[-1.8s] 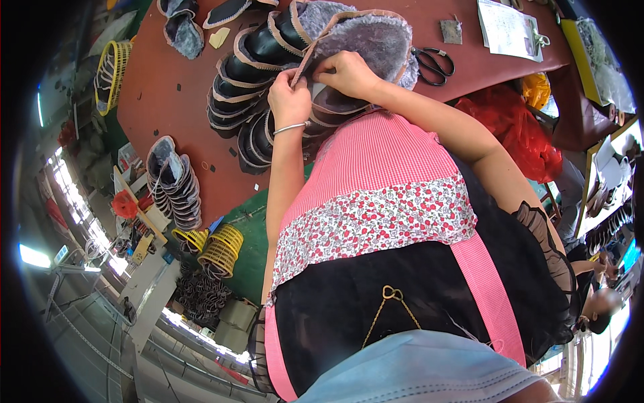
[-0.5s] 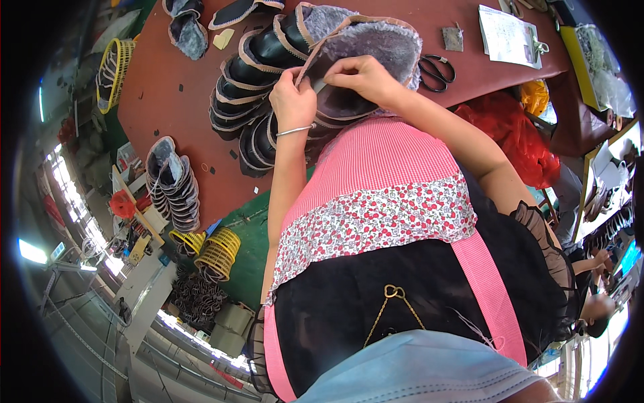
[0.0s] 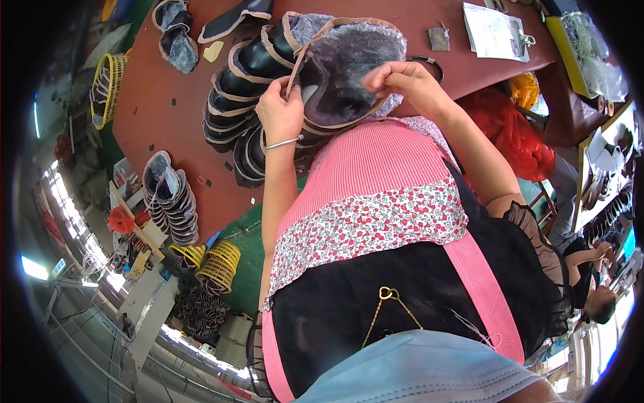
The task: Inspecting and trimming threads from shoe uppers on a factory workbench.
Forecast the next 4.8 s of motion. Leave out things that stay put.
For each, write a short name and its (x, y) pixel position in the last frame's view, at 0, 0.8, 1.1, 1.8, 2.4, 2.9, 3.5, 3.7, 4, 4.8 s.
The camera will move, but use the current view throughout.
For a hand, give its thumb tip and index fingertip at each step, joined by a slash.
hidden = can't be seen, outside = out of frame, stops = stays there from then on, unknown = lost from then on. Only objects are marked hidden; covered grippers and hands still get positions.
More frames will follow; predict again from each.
black fur-lined boot upper: (347, 73) (396, 40) (394, 61) (370, 82) (354, 83) (354, 83) (354, 83) (354, 83) (354, 83) hidden
black fur-lined boot upper: (235, 20) (235, 20) (235, 20) (228, 17) (185, 80) (276, 38) (396, 54) (361, 70) (378, 71) (385, 74)
black fur-lined boot upper: (172, 15) (172, 15) (172, 15) (172, 15) (172, 15) (172, 15) (172, 15) (172, 15) (172, 15) outside
black fur-lined boot upper: (179, 48) (179, 48) (179, 48) (179, 48) (179, 48) (179, 48) (179, 48) (179, 48) (179, 48) (166, 40)
left hand: (297, 86)/(290, 80) (316, 88)/(307, 78) (350, 97)/(322, 78) (243, 15)/(253, 19) (190, 63)/(209, 43) (277, 64)/(277, 53) (309, 96)/(307, 88) (309, 92)/(306, 86) (242, 40)/(233, 32) outside/(171, 13)
right hand: (381, 75)/(370, 84) (411, 46)/(408, 34) (405, 70)/(407, 63) (358, 75)/(373, 73) (246, 53)/(240, 53) (303, 54)/(312, 35) (378, 64)/(390, 62) (355, 74)/(352, 79) (359, 79)/(357, 81) (342, 3)/outside

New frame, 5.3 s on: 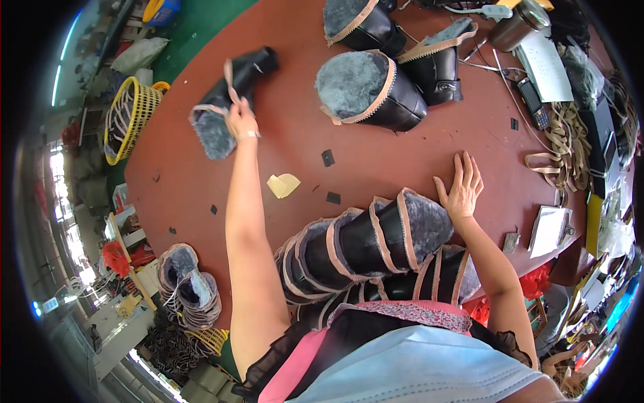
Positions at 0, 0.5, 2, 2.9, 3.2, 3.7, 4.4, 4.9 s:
black fur-lined boot upper: (250, 71) (404, 346) (536, 379) outside outside outside (412, 379) (452, 397)
black fur-lined boot upper: (215, 123) (263, 257) (512, 358) (514, 348) (541, 315) (543, 301) (485, 320) (491, 354)
left hand: (258, 92)/(261, 100) (342, 296)/(333, 282) (467, 361)/(470, 353) (478, 364)/(477, 375) (409, 400)/outside (376, 399)/outside (365, 347)/(380, 340) (411, 354)/(421, 356)
right hand: (446, 179)/(468, 157) (452, 235)/(465, 173) (556, 319)/(551, 310) (550, 317)/(546, 306) (579, 289)/(568, 281) (568, 285)/(565, 271) (559, 291)/(531, 282) (500, 339)/(483, 311)

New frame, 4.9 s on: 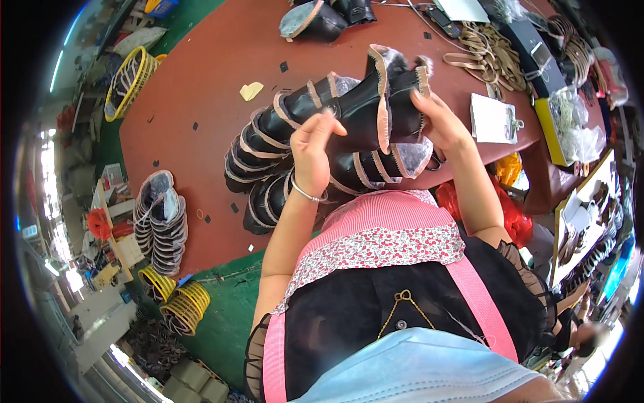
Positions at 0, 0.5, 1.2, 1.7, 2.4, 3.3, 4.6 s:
black fur-lined boot upper: (362, 106) (370, 73) (329, 106) hidden hidden hidden hidden
black fur-lined boot upper: (406, 101) (422, 71) (355, 92) (363, 95) stops
black fur-lined boot upper: (312, 21) (312, 21) (312, 21) (340, 17) (362, 67) (409, 141) (414, 145)
black fur-lined boot upper with buckle: (357, 10) (357, 10) (357, 10) (357, 10) (357, 10) (357, 10) (323, 55)
left hand: (323, 114)/(340, 131) (319, 78)/(313, 69) (311, 58)/(295, 45) (339, 48)/(337, 41) (320, 56)/(352, 59) (371, 162)/(364, 142) (329, 58)/(327, 52)
right hand: (415, 98)/(394, 97) (376, 84)/(391, 76) (318, 107)/(320, 108) (373, 54)/(356, 58) (401, 73)/(375, 56) (386, 127)/(398, 123) (344, 51)/(343, 48)

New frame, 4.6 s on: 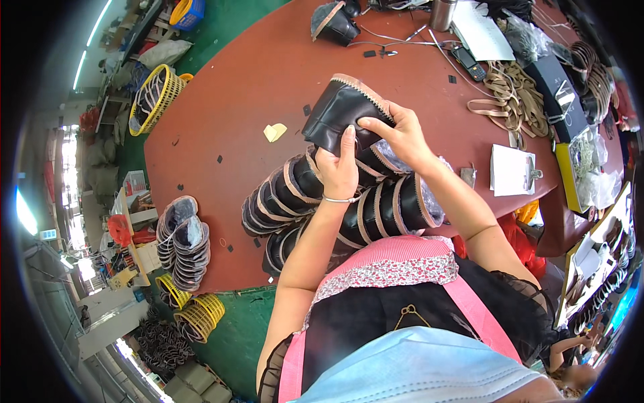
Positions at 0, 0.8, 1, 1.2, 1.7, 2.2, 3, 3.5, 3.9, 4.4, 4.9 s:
black fur-lined boot upper with buckle: (344, 116) (349, 144) (368, 162) (361, 161) (365, 164) (358, 160) (368, 179) (370, 174) (371, 172) (363, 178) (360, 172)
left hand: (349, 130)/(347, 119) (368, 201)/(365, 178) (346, 209)/(369, 185) (348, 207)/(368, 187) (355, 212)/(367, 200) (375, 233)/(371, 220) (348, 200)/(337, 193) (373, 222)/(364, 204) (379, 231)/(370, 218) (372, 232)/(360, 217) (396, 234)/(386, 225)
right hand: (364, 120)/(363, 113) (407, 165)/(400, 162) (424, 166)/(408, 169) (385, 206)/(396, 189) (416, 173)/(399, 177) (412, 208)/(394, 186) (405, 178)/(388, 173) (400, 196)/(387, 193) (401, 190)/(391, 187) (405, 197)/(385, 203) (422, 174)/(401, 179)

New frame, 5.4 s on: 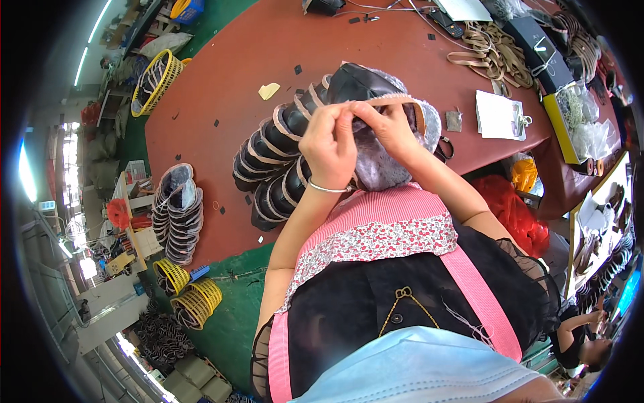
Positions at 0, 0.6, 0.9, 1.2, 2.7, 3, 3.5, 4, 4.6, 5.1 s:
black fur-lined boot upper with buckle: (374, 121) (365, 134) (366, 135) (367, 139) (379, 131) (381, 136) (383, 137) (385, 136) (390, 136) (392, 134)
left hand: (348, 109)/(348, 110) (356, 123)/(332, 129) (318, 111)/(309, 125) (325, 116)/(315, 128) (344, 115)/(339, 133) (341, 119)/(341, 135) (341, 119)/(345, 132) (346, 119)/(343, 136) (353, 113)/(351, 133) (354, 112)/(353, 132)
right hand: (353, 107)/(348, 109) (350, 122)/(356, 124) (363, 121)/(372, 120) (358, 130)/(371, 136) (364, 122)/(359, 103) (351, 128)/(356, 115) (351, 129)/(358, 120) (359, 135)/(368, 125) (361, 127)/(369, 119) (375, 115)/(380, 112)

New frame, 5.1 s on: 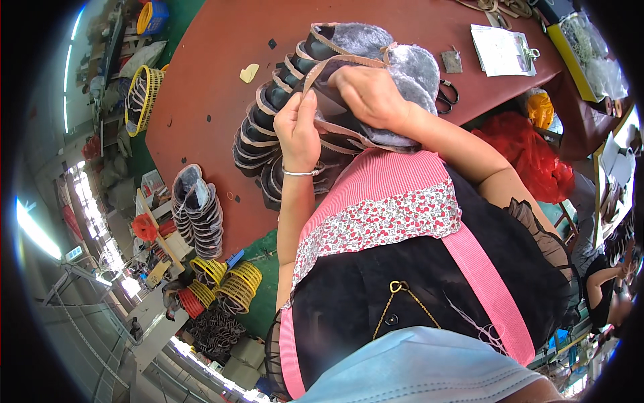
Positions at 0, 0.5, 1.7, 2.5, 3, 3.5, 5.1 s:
black fur-lined boot upper with buckle: (360, 104) (347, 94) (406, 75) (411, 68) (411, 68) (411, 68) hidden
black fur-lined boot upper: hidden hidden hidden outside (235, 69) (266, 104) (403, 84)
left hand: (310, 94)/(315, 114) (348, 98)/(342, 105) (360, 108)/(346, 86) (369, 111)/(355, 89) (208, 81)/(219, 68) (236, 112)/(256, 87) (260, 183)/(265, 185)
right hand: (334, 90)/(340, 84) (327, 74)/(325, 81) (393, 71)/(397, 67) outside (304, 71)/(293, 70) (299, 129)/(277, 112) (398, 72)/(408, 56)

